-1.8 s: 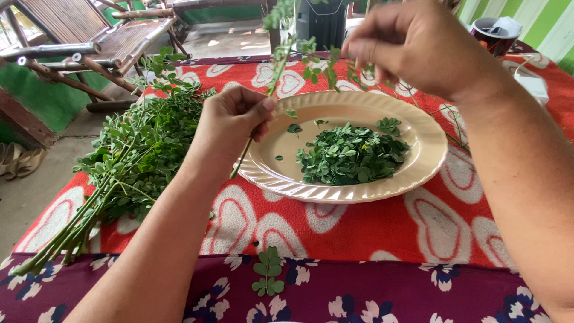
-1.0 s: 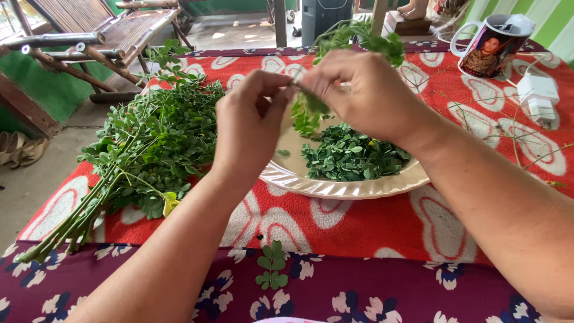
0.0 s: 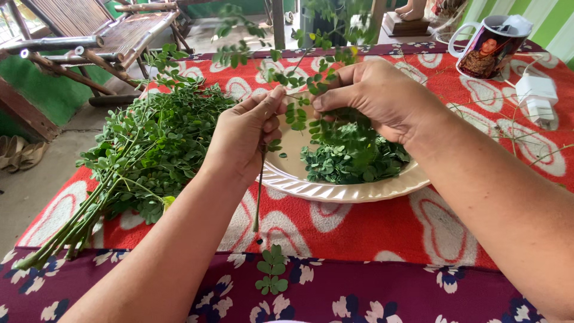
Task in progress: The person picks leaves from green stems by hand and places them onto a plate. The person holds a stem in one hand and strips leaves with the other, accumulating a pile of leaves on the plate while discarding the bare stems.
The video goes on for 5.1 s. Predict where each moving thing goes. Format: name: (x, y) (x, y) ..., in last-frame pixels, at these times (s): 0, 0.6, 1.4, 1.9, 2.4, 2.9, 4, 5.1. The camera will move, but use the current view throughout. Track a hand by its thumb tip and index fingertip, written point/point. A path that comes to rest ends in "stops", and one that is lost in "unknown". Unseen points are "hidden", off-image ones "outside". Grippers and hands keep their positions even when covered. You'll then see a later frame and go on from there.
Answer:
leafy green moringa stem: (291, 74) (278, 70) (256, 63) (266, 65) (269, 64) (271, 70) stops
left hand: (275, 90)/(277, 101) (262, 89)/(267, 99) (239, 78)/(243, 87) (250, 83)/(253, 88) (251, 86)/(256, 88) (254, 91)/(259, 95) stops
right hand: (317, 102)/(315, 95) (334, 90)/(331, 89) (360, 98)/(356, 95) (317, 94)/(315, 89) (338, 95)/(334, 89) (359, 99)/(355, 96) (327, 106)/(323, 107) (343, 109)/(340, 117)

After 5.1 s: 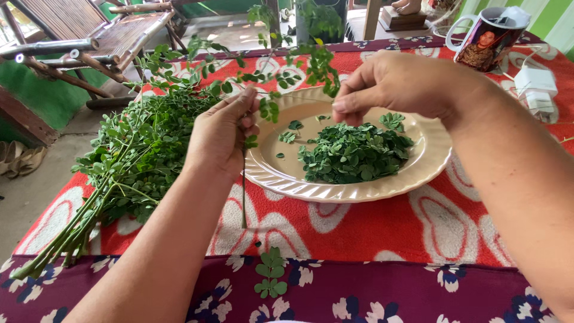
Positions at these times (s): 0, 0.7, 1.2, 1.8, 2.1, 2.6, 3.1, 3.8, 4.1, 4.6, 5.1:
leafy green moringa stem: (264, 70) (301, 85) (303, 96) (304, 92) (298, 80) (284, 70) (285, 77) (289, 78) (290, 79) (271, 74) (270, 68)
left hand: (249, 92)/(255, 93) (283, 105)/(286, 114) (284, 108)/(288, 116) (282, 108)/(285, 119) (272, 101)/(278, 109) (267, 91)/(269, 104) (264, 93)/(269, 101) (269, 92)/(267, 109) (266, 93)/(264, 112) (246, 88)/(242, 101) (250, 85)/(245, 101)
right hand: (337, 109)/(335, 116) (307, 97)/(306, 100) (319, 100)/(318, 100) (329, 92)/(329, 94) (348, 73)/(347, 72) (307, 105)/(308, 119) (311, 98)/(311, 113) (345, 62)/(340, 49) (334, 72)/(330, 64) (352, 76)/(347, 68) (341, 62)/(341, 50)

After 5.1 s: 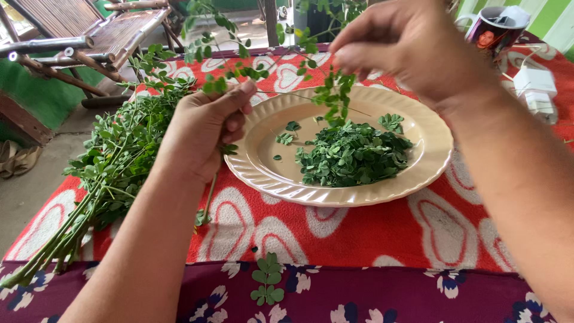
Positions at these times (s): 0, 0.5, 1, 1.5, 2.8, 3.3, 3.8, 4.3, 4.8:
leafy green moringa stem: (267, 68) (289, 78) (260, 66) (274, 71) (274, 92) (269, 94) (256, 89) (263, 92) (275, 94)
left hand: (246, 85)/(241, 102) (266, 96)/(260, 113) (231, 84)/(227, 100) (252, 86)/(250, 102) (242, 100)/(231, 114) (234, 101)/(233, 109) (215, 100)/(216, 108) (239, 102)/(229, 119) (253, 102)/(244, 120)
right hand: (342, 61)/(341, 50) (323, 76)/(331, 69) (356, 81)/(355, 74) (324, 73)/(321, 65) (360, 79)/(356, 75) (366, 81)/(362, 76) (401, 72)/(395, 66) (373, 43)/(364, 31) (351, 87)/(347, 77)

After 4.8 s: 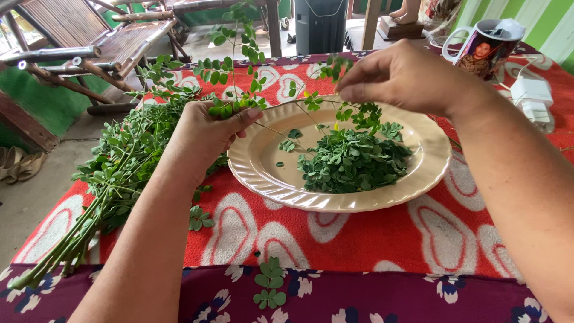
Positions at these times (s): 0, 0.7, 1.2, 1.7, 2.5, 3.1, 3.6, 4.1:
leafy green moringa stem: (278, 105) (278, 105) (269, 103) (247, 93) (276, 105) (291, 116) (288, 113) (285, 118)
left hand: (257, 112)/(248, 130) (251, 111)/(247, 121) (236, 111)/(233, 118) (218, 105)/(209, 122) (252, 113)/(243, 134) (274, 123)/(261, 140) (268, 120)/(262, 135) (265, 127)/(254, 138)
right hand: (351, 99)/(347, 89) (347, 94)/(344, 91) (362, 93)/(357, 90) (381, 90)/(375, 86) (364, 60)/(351, 41) (323, 110)/(322, 98) (346, 91)/(347, 85) (359, 88)/(356, 84)

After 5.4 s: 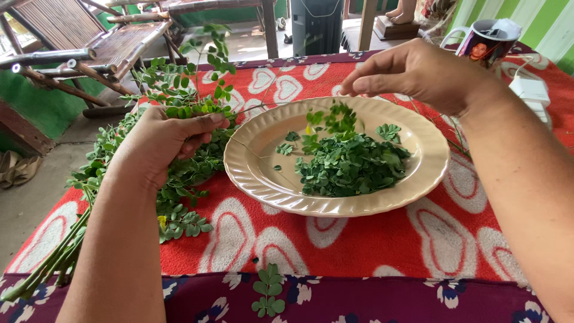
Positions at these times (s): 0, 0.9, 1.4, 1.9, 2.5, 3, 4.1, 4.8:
leafy green moringa stem: (251, 108) (257, 113) (243, 114) (241, 99) (254, 99) (267, 94) (263, 122) (290, 136)
pile of picked green leaves: (352, 165) (352, 165) (352, 165) (352, 165) (329, 150) (335, 163) stops
left hand: (222, 118)/(220, 125) (223, 119)/(223, 126) (213, 124)/(209, 127) (208, 112)/(209, 119) (223, 114)/(224, 122) (242, 110)/(237, 126) (237, 127)/(235, 133) (264, 136)/(270, 151)
right hand: (358, 89)/(347, 86) (350, 103)/(348, 99) (381, 93)/(378, 90) (368, 151)/(360, 118) (324, 138)/(316, 110) (336, 80)/(336, 82) (363, 108)/(381, 127) (368, 33)/(359, 30)

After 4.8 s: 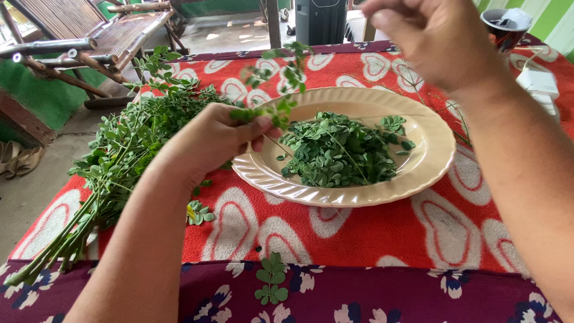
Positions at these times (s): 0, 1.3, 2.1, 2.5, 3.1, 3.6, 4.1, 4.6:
leafy green moringa stem: (291, 124) (315, 127) (313, 127) (304, 126) (207, 73) (194, 55) (199, 64) (243, 79)
left hand: (266, 124)/(271, 139) (309, 130)/(305, 140) (291, 126)/(287, 137) (282, 129)/(280, 138) (202, 81)/(206, 93) (186, 67)/(193, 63) (199, 72)/(202, 52) (225, 67)/(225, 50)
right hand: (374, 14)/(364, 11) (304, 113)/(301, 104) (346, 66)/(351, 64) (350, 68)/(354, 69) (366, 87)/(357, 83) (355, 106)/(347, 102) (335, 104)/(322, 93) (273, 128)/(268, 126)

